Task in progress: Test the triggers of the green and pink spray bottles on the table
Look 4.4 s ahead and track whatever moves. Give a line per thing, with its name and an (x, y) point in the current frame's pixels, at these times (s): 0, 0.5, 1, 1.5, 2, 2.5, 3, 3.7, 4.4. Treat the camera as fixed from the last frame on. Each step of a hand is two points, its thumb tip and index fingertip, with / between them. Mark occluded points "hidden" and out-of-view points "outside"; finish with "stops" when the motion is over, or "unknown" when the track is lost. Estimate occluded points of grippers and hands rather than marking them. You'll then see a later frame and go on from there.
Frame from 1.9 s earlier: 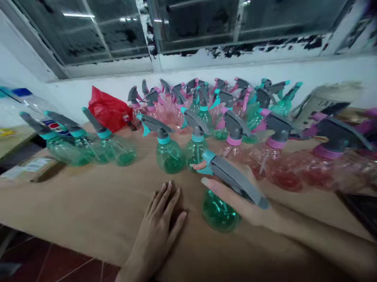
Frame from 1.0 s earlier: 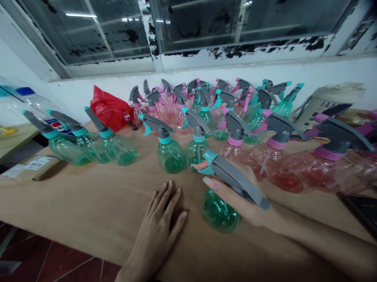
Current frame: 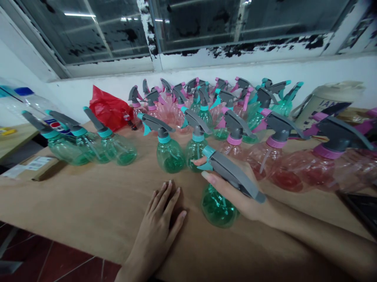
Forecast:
green spray bottle: (221, 192) (221, 192) (225, 198) (223, 199) (179, 218) (120, 211) (133, 159) (137, 146) (137, 145)
green spray bottle: (168, 148) (168, 148) (168, 148) (168, 148) (168, 148) (168, 148) (168, 148) (164, 152) (178, 188)
right hand: (206, 177)/(199, 171) (205, 177)/(199, 169) (208, 183)/(208, 185) (208, 184)/(198, 172) (154, 206)/(154, 183) (88, 246)/(105, 177) (143, 133)/(160, 115) (146, 131)/(158, 130) (150, 172)/(166, 159)

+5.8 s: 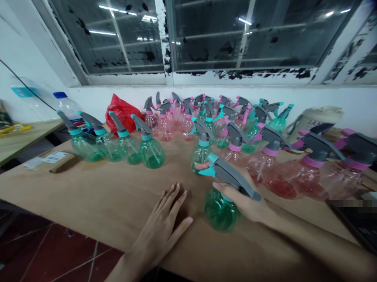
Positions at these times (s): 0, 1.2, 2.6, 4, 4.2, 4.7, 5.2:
left hand: (188, 220)/(188, 192) (195, 213)/(193, 191) stops
right hand: (215, 186)/(200, 166) (216, 174)/(213, 180) (217, 181)/(205, 166) (213, 179)/(207, 164) (214, 180)/(207, 170) (214, 177)/(218, 180) (214, 178)/(222, 181)

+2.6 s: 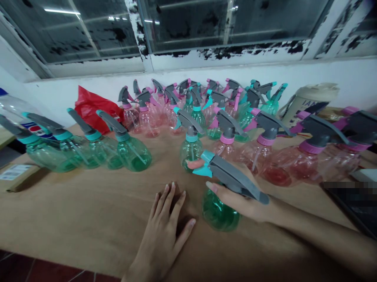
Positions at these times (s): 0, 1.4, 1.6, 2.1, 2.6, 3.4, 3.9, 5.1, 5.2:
right hand: (210, 186)/(193, 171) (204, 187)/(195, 168) (205, 188)/(196, 176) (204, 185)/(210, 187) (204, 184)/(215, 188) (205, 183)/(204, 185) (205, 184)/(206, 184) (204, 183)/(204, 184) (204, 184)/(201, 181)

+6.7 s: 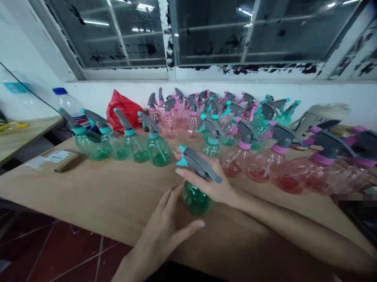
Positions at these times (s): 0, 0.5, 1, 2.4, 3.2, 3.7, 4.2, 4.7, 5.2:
green spray bottle: (198, 186) (179, 180) (180, 156) (182, 146) stops
green spray bottle: (212, 146) (212, 146) (212, 146) (224, 187) (244, 201) (246, 200) (245, 197) (241, 194) (241, 195)
left hand: (198, 219)/(187, 183) (184, 196)/(173, 175) (182, 169)/(172, 153) (226, 215)/(210, 177) (244, 236)/(227, 191) (216, 226)/(209, 192) stops
right hand: (179, 174)/(176, 158) (159, 181)/(164, 146) (204, 124)/(208, 115) (220, 164)/(224, 163) (236, 189)/(225, 173) (235, 183)/(225, 176) (237, 183)/(232, 186) (231, 182)/(222, 167) (231, 182)/(222, 167)

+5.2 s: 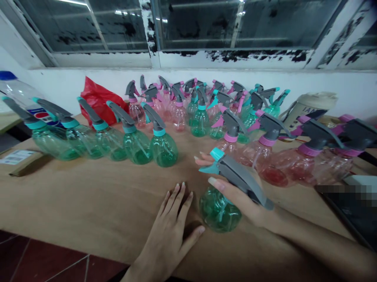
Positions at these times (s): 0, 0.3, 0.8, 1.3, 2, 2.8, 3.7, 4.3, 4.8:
green spray bottle: (222, 197) (222, 196) (225, 195) (225, 193) (224, 195) (230, 195) (230, 195) (232, 196) (230, 191)
left hand: (198, 225)/(193, 193) (198, 225)/(193, 192) (198, 225)/(193, 191) (198, 225)/(194, 193) (196, 221)/(194, 193) (191, 213)/(187, 188) stops
right hand: (210, 184)/(200, 166) (209, 184)/(200, 168) (214, 182)/(206, 174) (212, 183)/(202, 161) (213, 181)/(203, 167) (214, 182)/(204, 166) (214, 183)/(204, 169) (214, 178)/(212, 182) (214, 179)/(206, 166)

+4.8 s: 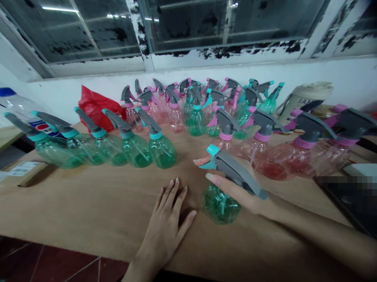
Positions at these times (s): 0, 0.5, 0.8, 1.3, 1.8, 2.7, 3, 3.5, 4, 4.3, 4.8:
green spray bottle: (223, 190) (223, 191) (225, 192) (226, 193) (202, 185) (186, 145) stops
pink spray bottle: (224, 143) (224, 143) (224, 143) (224, 143) (224, 143) (224, 143) (224, 148) (233, 198) (223, 202) (233, 208) (230, 202)
left hand: (191, 211)/(187, 189) (191, 211)/(188, 188) (191, 211)/(188, 189) (203, 223)/(194, 189) (209, 204)/(195, 182) (191, 155)/(180, 139) (194, 161)/(180, 138) (236, 218)/(220, 178) (227, 224)/(215, 188) (243, 237)/(224, 191) (188, 214)/(181, 189)
right hand: (209, 179)/(201, 167) (209, 180)/(202, 167) (207, 177)/(213, 181) (210, 183)/(201, 165) (180, 191)/(182, 152) (218, 116)/(220, 107) (217, 121)/(217, 111) (230, 168)/(226, 151) (224, 223)/(216, 165) (219, 198)/(212, 180) (211, 184)/(204, 175)

